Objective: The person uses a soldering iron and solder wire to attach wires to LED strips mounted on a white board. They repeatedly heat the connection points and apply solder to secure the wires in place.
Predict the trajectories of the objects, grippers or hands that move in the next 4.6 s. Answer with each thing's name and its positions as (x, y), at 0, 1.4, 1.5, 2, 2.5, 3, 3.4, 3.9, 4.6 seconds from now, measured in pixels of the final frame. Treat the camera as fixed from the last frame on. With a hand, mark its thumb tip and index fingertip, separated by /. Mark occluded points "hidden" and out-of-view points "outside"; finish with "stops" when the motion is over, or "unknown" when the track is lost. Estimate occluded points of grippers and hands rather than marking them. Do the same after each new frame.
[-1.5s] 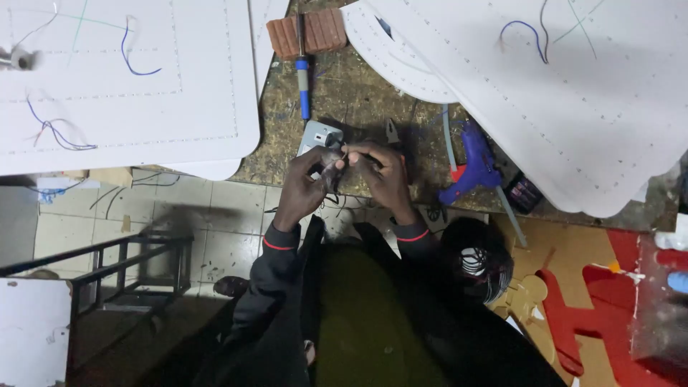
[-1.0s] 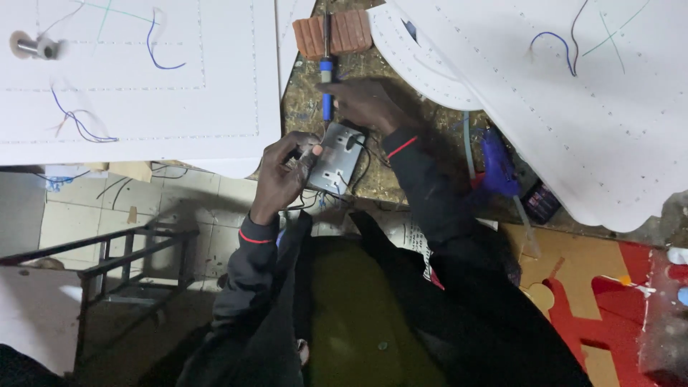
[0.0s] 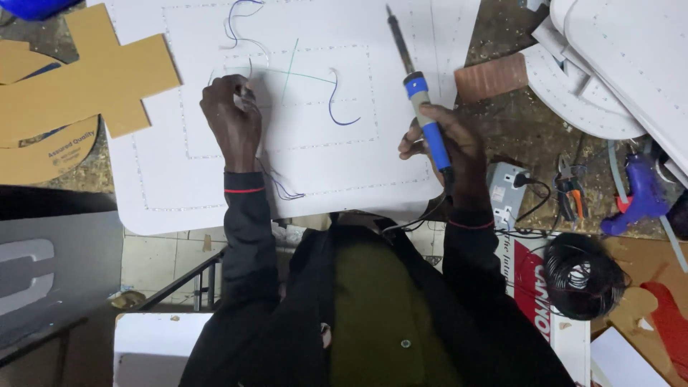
blue and grey soldering iron: (418, 95) (378, 35) (368, 31) (376, 39) (386, 41) (401, 54) (412, 56) (416, 75) (405, 59)
solder wire spool: (245, 98) hidden hidden (261, 113) stops
short thin brown wire: (249, 73) (316, 28) (314, 31) (294, 20) (356, 96) (367, 110) (360, 96) (338, 23) (344, 20)
left hand: (240, 84)/(247, 84) (312, 45)/(319, 44) (315, 42)/(317, 51) (287, 34)/(302, 25) (345, 107)/(359, 105) (367, 118)/(374, 115) (361, 97)/(369, 90) (329, 26)/(339, 15) (333, 29)/(344, 22)
right hand: (430, 139)/(422, 107) (372, 77)/(369, 69) (364, 74)/(361, 68) (375, 84)/(385, 60) (362, 82)/(371, 79) (376, 92)/(392, 88) (395, 90)/(397, 84) (426, 101)/(425, 83) (415, 83)/(410, 68)

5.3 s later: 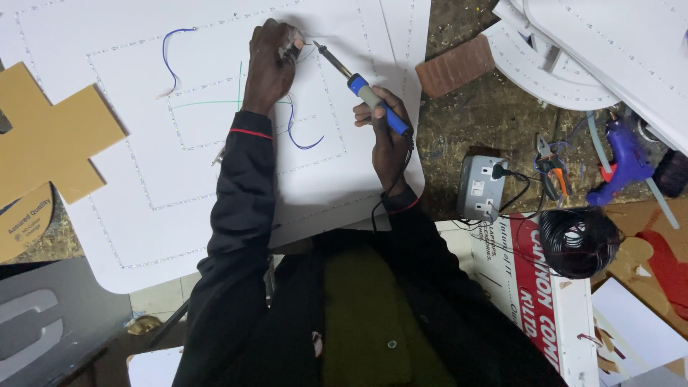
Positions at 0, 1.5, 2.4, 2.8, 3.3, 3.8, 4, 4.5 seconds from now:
blue and grey soldering iron: (363, 89) (369, 99) (367, 98) (366, 97) (375, 97) (464, 76) (422, 64) (266, 34)
short thin brown wire: (296, 42) (303, 46) (302, 45) (302, 46) (293, 44) (227, 57) (167, 41) (186, 27)
left hand: (295, 42)/(296, 43) (298, 51)/(307, 52) (295, 52)/(304, 53) (287, 61)/(303, 55) (298, 47)/(300, 48) (244, 58)/(240, 62) (167, 43)/(170, 43) (176, 36)/(184, 27)
right hand: (379, 107)/(373, 88) (387, 113)/(381, 97) (384, 113)/(378, 96) (383, 112)/(377, 96) (398, 114)/(387, 95) (468, 112)/(477, 87) (444, 96)/(437, 66) (278, 38)/(276, 34)

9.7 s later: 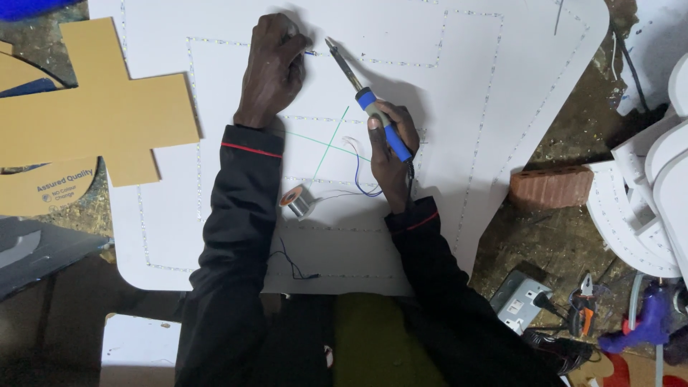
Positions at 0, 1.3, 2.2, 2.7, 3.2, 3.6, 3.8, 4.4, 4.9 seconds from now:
blue and grey soldering iron: (369, 104) (478, 224) (577, 313) (479, 292) (416, 268) (418, 261) (416, 261) (403, 266) (399, 300)
solder wire spool: (298, 201) (308, 204) (506, 271) (519, 260) stops
short thin brown wire: (307, 46) (271, 53) (271, 53) (271, 53) (271, 53) (271, 53) (271, 53) hidden hidden
left hand: (286, 60)/(307, 47) (322, 211)/(315, 192) (518, 290)/(522, 275) (485, 329)/(485, 309) (424, 294)/(426, 286) (423, 289)/(424, 279) (422, 289)/(423, 279) (413, 292)/(413, 283) (413, 323)/(415, 311)
right hand: (374, 120)/(376, 106) (456, 240)/(460, 221) (539, 317)/(559, 308) (466, 308)/(466, 301) (473, 205)/(478, 189) (519, 205)/(522, 205) (521, 249)/(544, 232) (483, 272)/(494, 251) (463, 292)/(451, 262)

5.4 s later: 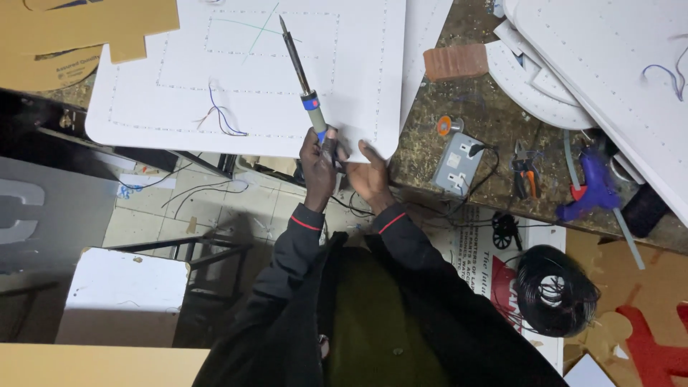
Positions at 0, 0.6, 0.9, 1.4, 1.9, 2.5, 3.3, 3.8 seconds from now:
blue and grey soldering iron: (313, 109) (273, 107) (301, 110) (433, 140) (557, 127) (622, 106) (597, 125) (544, 116)
white board with LED strips: (261, 29) (263, 2) (305, 11) (429, 25) (586, 30) (671, 47) (616, 76) (638, 103)
left hand: (328, 128)/(335, 137) (287, 128)/(300, 135) (314, 131)/(326, 132) (448, 166)/(448, 162) (565, 154)/(559, 156) (620, 130)/(615, 137) (598, 145)/(591, 152) (550, 139)/(547, 148)
right hand: (358, 138)/(353, 129) (352, 116)/(359, 98) (393, 117)/(407, 92) (510, 175)/(516, 169) (604, 198)/(604, 201) (683, 185)/(685, 180) (651, 190)/(651, 186) (539, 184)/(538, 174)

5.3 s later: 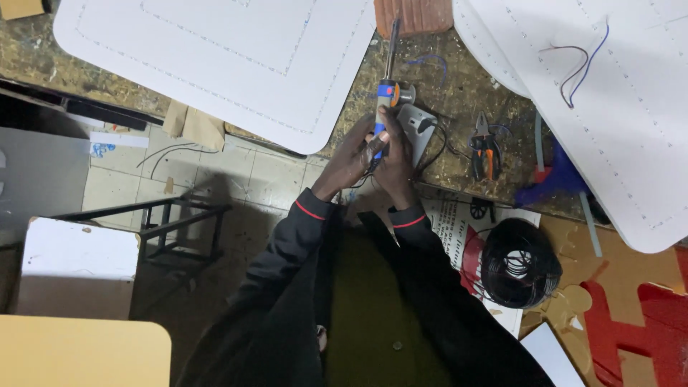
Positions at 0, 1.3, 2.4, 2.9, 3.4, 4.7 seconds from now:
blue and grey soldering iron: (385, 97) (411, 82) (348, 3) outside (299, 20) (323, 1)
thin silver wire strand: hidden hidden (322, 53) (280, 33) (277, 63) (278, 39)
left hand: (394, 132)/(395, 115) (366, 72)/(382, 46) (325, 66)/(324, 61) (280, 41)/(283, 38) (276, 69)/(282, 69) (249, 33)/(262, 28)
right hand: (369, 134)/(380, 110) (389, 118)/(387, 102) (322, 49)/(321, 41) (286, 22)/(286, 21) (285, 49)/(286, 51) (295, 36)/(304, 37)

